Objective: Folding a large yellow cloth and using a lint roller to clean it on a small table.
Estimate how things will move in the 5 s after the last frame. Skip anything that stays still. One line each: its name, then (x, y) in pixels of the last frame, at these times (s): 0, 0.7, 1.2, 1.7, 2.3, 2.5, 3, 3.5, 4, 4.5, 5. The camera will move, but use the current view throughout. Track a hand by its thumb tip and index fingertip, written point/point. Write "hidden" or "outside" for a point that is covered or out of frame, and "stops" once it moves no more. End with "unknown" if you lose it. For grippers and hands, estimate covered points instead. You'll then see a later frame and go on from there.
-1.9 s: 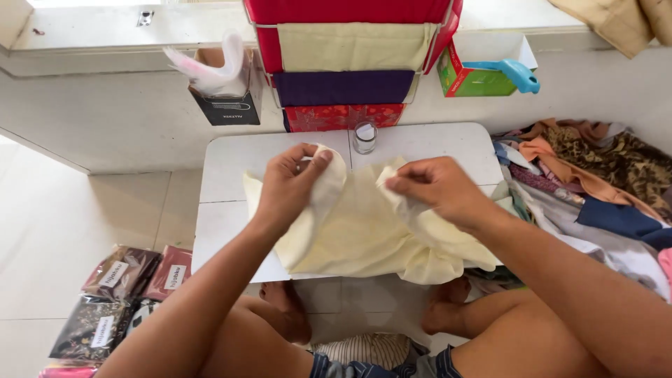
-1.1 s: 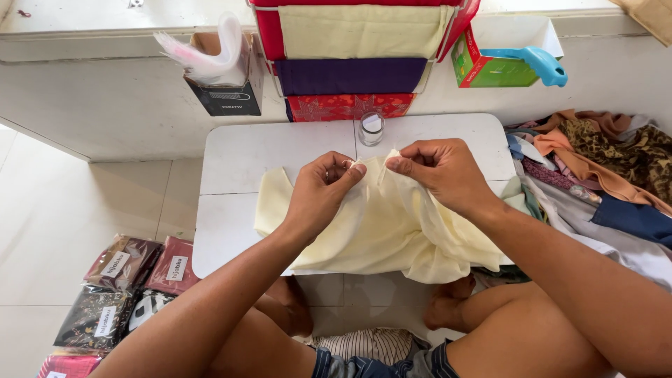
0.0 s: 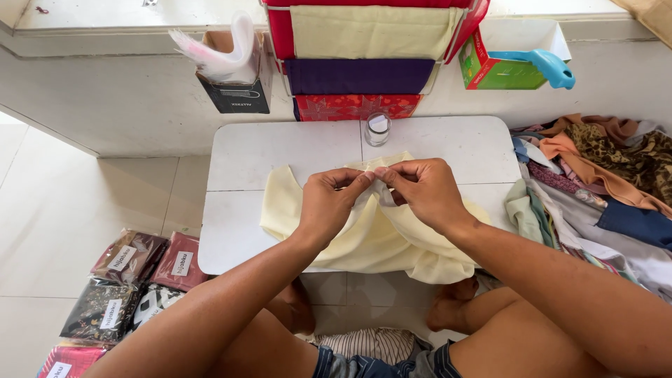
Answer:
large pale yellow cloth: (370, 233) (375, 231) (370, 221) (336, 251) (254, 236) (256, 202) (299, 178) (272, 199) (268, 180) (267, 192) (267, 193)
left hand: (371, 177)/(371, 179) (358, 185)/(353, 182) (317, 252)/(313, 246) (245, 294)/(238, 286) outside/(0, 192) outside/(7, 146) (51, 88)/(42, 88) (96, 119)/(92, 118) (78, 116)/(72, 109) (75, 125)/(91, 118) (65, 104)/(59, 103)
right hand: (383, 172)/(380, 183) (412, 157)/(374, 176) (386, 208)/(358, 244) (347, 257)/(332, 252) (390, 178)/(407, 182) (462, 159)/(471, 131) (527, 201)/(528, 180) (452, 240)/(453, 229) (467, 217)/(461, 203) (462, 240)/(463, 232) (458, 271)/(486, 240)

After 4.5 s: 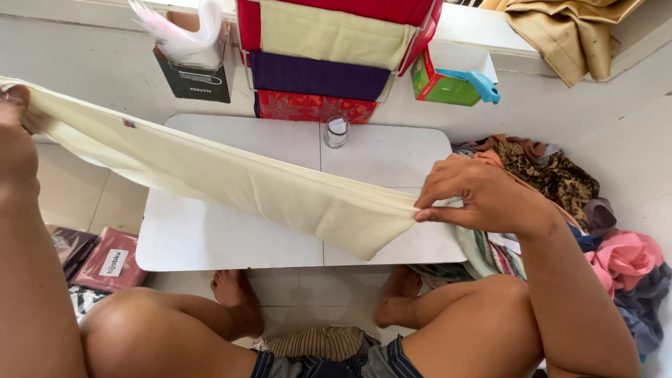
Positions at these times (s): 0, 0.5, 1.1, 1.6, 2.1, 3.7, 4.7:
large pale yellow cloth: (236, 178) (239, 176) (249, 199) (279, 162) (303, 161) (319, 116) (330, 222)
left hand: (12, 96)/(32, 92) (5, 69)/outside (36, 82)/(32, 84) (40, 76)/(36, 81) (77, 79)/(67, 78) (45, 79)/(49, 50) (214, 190)/(211, 192)
right hand: (421, 224)/(422, 218) (419, 249)/(442, 221) (426, 256)/(428, 245) (465, 148)/(485, 149) (506, 131)/(511, 119) (594, 125)/(598, 96) (452, 208)/(450, 207)

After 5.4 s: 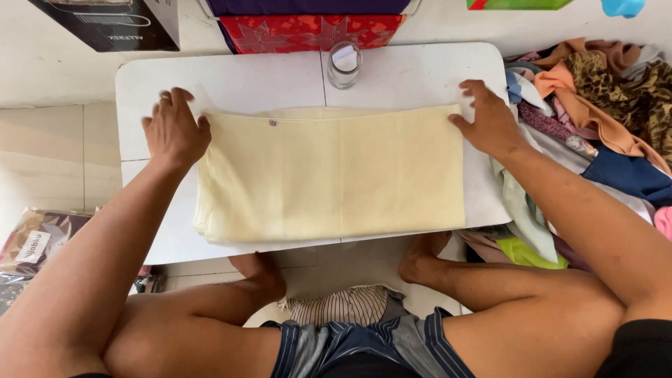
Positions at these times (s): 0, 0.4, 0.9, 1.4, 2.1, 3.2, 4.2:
large pale yellow cloth: (334, 173) (331, 168) (336, 160) (349, 198) (344, 169) (353, 159) (355, 157)
left hand: (199, 123)/(189, 104) (234, 244)/(236, 213) (206, 234)/(211, 227) (161, 161)/(162, 156) (224, 155)/(212, 161) (222, 175)/(220, 182) (223, 213)/(216, 214)
right hand: (454, 119)/(465, 94) (445, 245)/(439, 210) (472, 215)/(468, 208) (529, 130)/(519, 125) (430, 137)/(437, 117) (279, 200)/(272, 176) (276, 200)/(275, 183)

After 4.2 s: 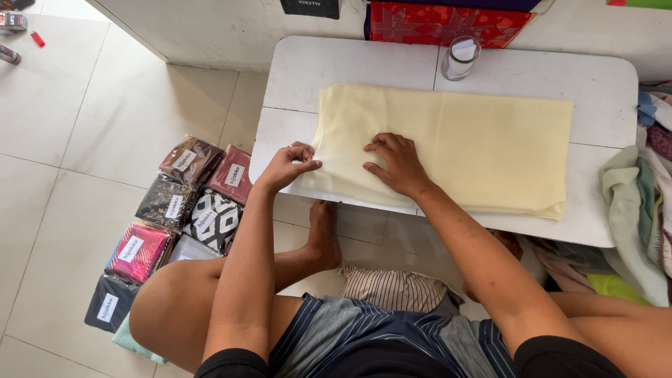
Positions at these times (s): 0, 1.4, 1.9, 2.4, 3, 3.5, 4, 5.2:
large pale yellow cloth: (441, 152) (416, 143) (419, 144) (411, 148) (424, 137) stops
left hand: (319, 167)/(313, 166) (377, 171)/(366, 132) (478, 156)/(510, 144) (552, 147)/(572, 128) (552, 222)/(562, 201) (540, 225)/(558, 201) (429, 127)/(438, 107) (384, 168)/(392, 109)
right hand: (365, 163)/(366, 151) (497, 171)/(510, 138) (565, 215)/(579, 212) (585, 213)/(580, 215) unknown

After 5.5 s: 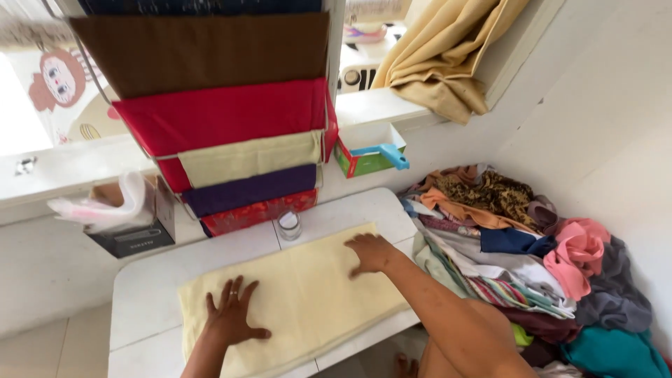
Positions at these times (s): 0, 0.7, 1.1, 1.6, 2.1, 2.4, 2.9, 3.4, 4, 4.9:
blue-handled lint roller: (384, 153) (377, 154) (381, 289) (364, 231) (375, 266) (381, 290) (374, 292) (294, 315) (328, 306) (216, 368)
left hand: (266, 338)/(252, 284) (291, 323)/(286, 297) (258, 336)/(263, 319) (243, 335)/(241, 317) (227, 342)/(224, 335) (225, 344)/(220, 336) (216, 362)/(211, 356) (169, 349)/(189, 337) outside/(188, 368) (181, 337)/(180, 330)
right hand: (353, 271)/(344, 241) (388, 179)/(388, 158) (397, 294)/(394, 280) (376, 246)/(375, 232) (389, 275)/(386, 261) (394, 286)/(390, 276) (388, 288)/(384, 276) (320, 311)/(301, 297) (353, 300)/(335, 293) (235, 362)/(217, 358)

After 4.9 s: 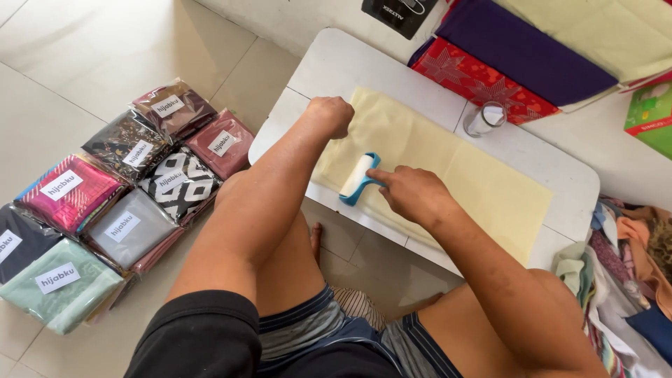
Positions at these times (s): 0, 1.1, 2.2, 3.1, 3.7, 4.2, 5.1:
blue-handled lint roller: (363, 178) (398, 136) (384, 114) (554, 210) (539, 184) (529, 222) (503, 225)
left hand: (338, 130)/(339, 124) (323, 126)/(329, 123) (344, 118)/(364, 98) (348, 134)/(351, 120) (357, 138)/(364, 120) (356, 138)/(367, 116) (339, 152)/(340, 148)
right hand: (381, 187)/(367, 171) (423, 146)/(409, 131) (414, 129)/(399, 111) (588, 226)/(572, 208) (546, 207)/(548, 193) (547, 239)/(547, 238) (525, 243)/(517, 228)

